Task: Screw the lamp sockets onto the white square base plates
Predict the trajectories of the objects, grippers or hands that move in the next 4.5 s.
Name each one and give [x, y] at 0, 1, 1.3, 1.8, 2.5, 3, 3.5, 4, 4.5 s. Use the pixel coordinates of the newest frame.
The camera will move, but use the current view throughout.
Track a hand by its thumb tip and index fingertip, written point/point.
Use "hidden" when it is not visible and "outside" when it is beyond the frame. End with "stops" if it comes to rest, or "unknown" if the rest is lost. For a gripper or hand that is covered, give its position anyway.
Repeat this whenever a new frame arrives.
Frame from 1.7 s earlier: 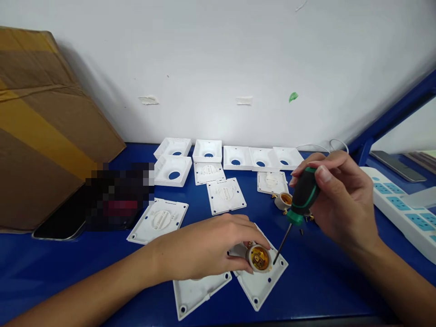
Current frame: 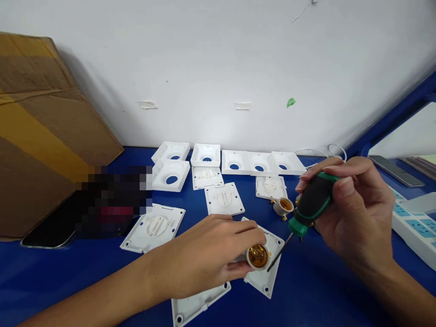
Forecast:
green and black screwdriver: [303, 218] [290, 229] [289, 231] [290, 231] [292, 264] [292, 268] [282, 282] [286, 280] [286, 276]
white base plate with brass lamp socket: [260, 259] [261, 269] [261, 269] [261, 270] [259, 272] [258, 274] stops
left hand: [252, 266]/[257, 258] [257, 277]/[264, 264] [257, 277]/[263, 266] [258, 279]/[265, 268] [258, 278]/[255, 269] [256, 282]/[265, 268] [254, 277]/[255, 276] stops
right hand: [334, 178]/[331, 178] [317, 215]/[319, 200] [307, 225]/[317, 204] [313, 226]/[318, 208] [324, 312]/[307, 259] [303, 307]/[305, 263] unknown

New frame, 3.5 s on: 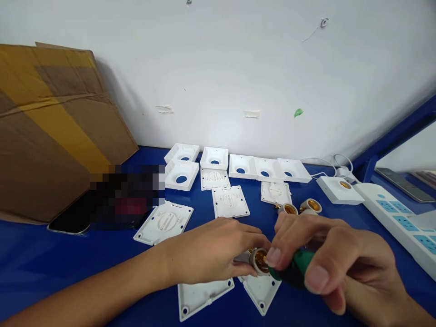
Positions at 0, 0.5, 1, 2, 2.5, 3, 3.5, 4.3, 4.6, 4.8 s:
green and black screwdriver: [287, 269] [291, 267] [291, 265] [293, 260] [312, 189] [318, 200] [303, 232] [308, 254] [299, 246] [297, 242]
white base plate with brass lamp socket: [260, 273] [262, 273] [262, 273] [263, 272] [264, 270] [274, 272] stops
white base plate with brass lamp socket: [204, 285] [204, 285] [204, 285] [204, 285] [204, 285] [207, 280] [211, 280] [215, 279] [227, 269] [235, 279]
left hand: [258, 276]/[259, 274] [263, 278]/[257, 277] [260, 278]/[257, 275] [258, 280]/[265, 267] [260, 275]/[275, 253] [231, 280]/[225, 247] [280, 306]/[276, 287] [210, 299]/[230, 262] [220, 288]/[242, 254] [245, 304]/[257, 254]
right hand: [305, 295]/[313, 302] [306, 290]/[317, 296] [310, 284]/[316, 280] [313, 276]/[308, 258] [323, 158]/[312, 153] [316, 167]/[305, 164] [279, 201]/[273, 197] [273, 230]/[271, 227] [272, 219]/[271, 214] [271, 214]/[270, 210]

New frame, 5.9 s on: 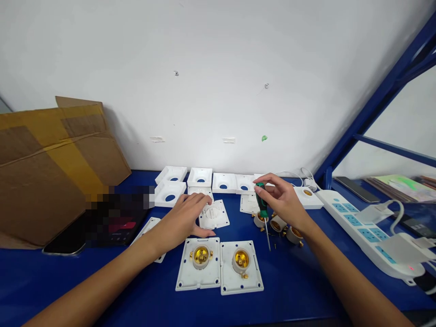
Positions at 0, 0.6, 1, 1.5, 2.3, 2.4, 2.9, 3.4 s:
green and black screwdriver: [263, 209] [270, 201] [273, 200] [273, 200] [259, 224] [257, 227] [249, 239] [249, 239]
white base plate with brass lamp socket: [240, 266] [240, 266] [240, 266] [240, 266] [234, 268] [232, 271] [220, 276] [224, 254]
white square base plate: [213, 215] [215, 216] [218, 218] [226, 222] stops
left hand: [214, 237]/[211, 209] [219, 232]/[213, 215] [221, 236]/[216, 218] [226, 227]/[225, 220] [239, 272]/[234, 257] [239, 275]/[229, 261] [228, 288]/[223, 263] [225, 276]/[220, 245]
right hand: [254, 188]/[254, 187] [265, 184]/[263, 181] [269, 183]/[267, 179] [268, 185]/[266, 182] [241, 241]/[236, 237] [241, 242]/[239, 242] [247, 247]/[248, 251] [246, 248]/[244, 250]

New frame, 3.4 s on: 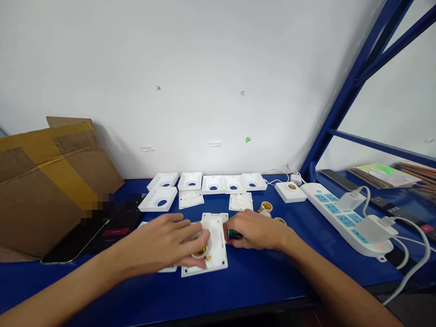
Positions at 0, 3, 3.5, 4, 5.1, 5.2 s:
green and black screwdriver: [234, 234] [252, 204] [257, 192] [257, 194] [242, 221] [239, 222]
white base plate with brass lamp socket: [204, 247] [223, 218] stops
white square base plate: [215, 219] [215, 219] [215, 219] [215, 219] [210, 263] [211, 265]
ceramic and brass lamp socket: [246, 216] [246, 216] [246, 216] [246, 216] [226, 233] [225, 235]
right hand: [232, 243]/[230, 245] [233, 212]/[231, 214] [242, 195]/[242, 197] [243, 197]/[243, 199] [222, 244]/[225, 230] [220, 246]/[224, 233]

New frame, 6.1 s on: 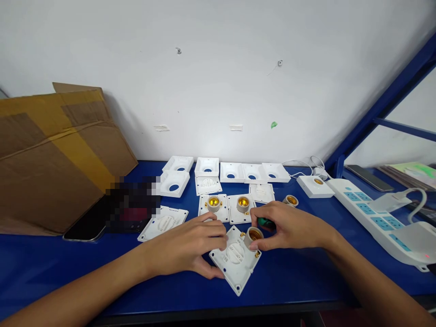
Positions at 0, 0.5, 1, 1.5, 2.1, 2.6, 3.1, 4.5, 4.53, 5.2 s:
green and black screwdriver: [266, 223] [265, 224] [262, 226] [261, 228] [267, 229] [263, 236] [262, 227] [259, 232] stops
white square base plate: [235, 259] [238, 258] [245, 258] stops
ceramic and brass lamp socket: [253, 238] [254, 238] [252, 241] [248, 244] [246, 238] [243, 242] [253, 242] [248, 246] stops
left hand: [224, 282]/[220, 260] [224, 283]/[227, 270] [239, 300]/[230, 280] [236, 289]/[232, 282] [223, 255]/[231, 270] [225, 254]/[231, 265] [240, 288]/[229, 281] [234, 278]/[234, 271] [234, 278]/[233, 270] [234, 273]/[233, 268]
right hand: [250, 249]/[260, 234] [248, 251]/[261, 236] [246, 252]/[258, 236] [245, 260]/[251, 240] [253, 250]/[234, 236] [253, 251]/[231, 240] [244, 249]/[260, 237] [241, 262]/[254, 242] stops

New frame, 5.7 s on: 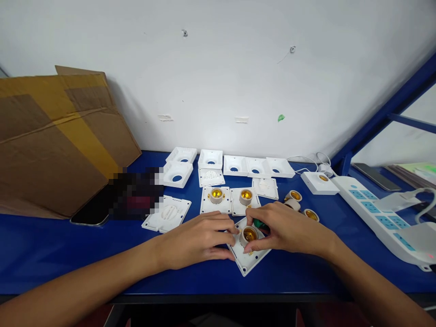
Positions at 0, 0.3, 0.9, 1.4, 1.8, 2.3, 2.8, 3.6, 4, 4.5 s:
green and black screwdriver: [260, 224] [261, 226] [264, 225] [264, 226] [265, 226] [263, 227] [263, 226] [279, 197] [281, 195] [281, 199]
white square base plate: [248, 247] [248, 248] [249, 248] [249, 248] [248, 248] [247, 247] [247, 247] [246, 249] [243, 250] [236, 241]
ceramic and brass lamp socket: [249, 237] [249, 239] [248, 239] [247, 240] [248, 239] [247, 239] [246, 238] [248, 244] [245, 245] [236, 237]
left hand: [236, 263]/[234, 254] [235, 264]/[234, 255] [236, 265]/[233, 257] [236, 265]/[235, 256] [235, 265]/[236, 256] [235, 265]/[236, 255] [237, 269]/[236, 255] [244, 272]/[256, 233] [242, 282]/[258, 235] [241, 268]/[248, 225]
right hand: [243, 249]/[253, 233] [243, 257]/[254, 234] [246, 254]/[242, 232] [247, 256]/[251, 238] [249, 259]/[243, 236] [247, 260]/[245, 238] [246, 259]/[246, 239] [268, 197]/[257, 187] [273, 196]/[262, 184] [273, 206]/[264, 203]

